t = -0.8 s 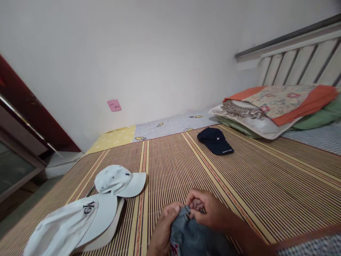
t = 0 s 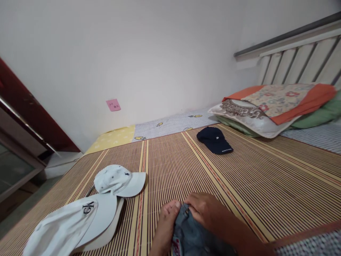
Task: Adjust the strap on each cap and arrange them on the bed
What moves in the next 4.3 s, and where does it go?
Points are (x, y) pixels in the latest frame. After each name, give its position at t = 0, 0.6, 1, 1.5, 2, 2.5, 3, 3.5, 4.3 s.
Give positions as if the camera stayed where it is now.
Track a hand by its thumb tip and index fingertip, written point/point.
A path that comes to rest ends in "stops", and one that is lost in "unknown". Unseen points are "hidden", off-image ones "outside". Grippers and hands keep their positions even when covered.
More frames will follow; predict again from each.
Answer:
gray denim cap: (195, 236) (197, 235) (196, 236) (197, 235) (198, 235) (197, 235) (184, 229) (189, 216) (127, 179)
left hand: (180, 202)/(180, 215) (182, 202)/(185, 210) (182, 202)/(185, 215) (186, 205)/(186, 212) (182, 203)/(185, 212) (183, 203)/(185, 211) (157, 193)/(159, 192) (165, 195)/(171, 188) (124, 190)/(122, 187)
right hand: (192, 207)/(189, 211) (192, 203)/(183, 203) (193, 204)/(190, 205) (192, 196)/(188, 197) (190, 194)/(184, 193) (190, 195)/(183, 191) (198, 183)/(193, 184) (193, 184)/(191, 186) (206, 178)/(203, 179)

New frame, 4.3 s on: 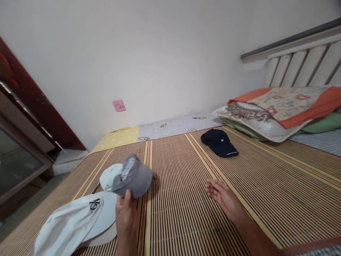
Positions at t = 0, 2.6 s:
left hand: (128, 188)/(126, 186) (153, 192)/(158, 190)
right hand: (210, 181)/(207, 181) (198, 189)/(197, 192)

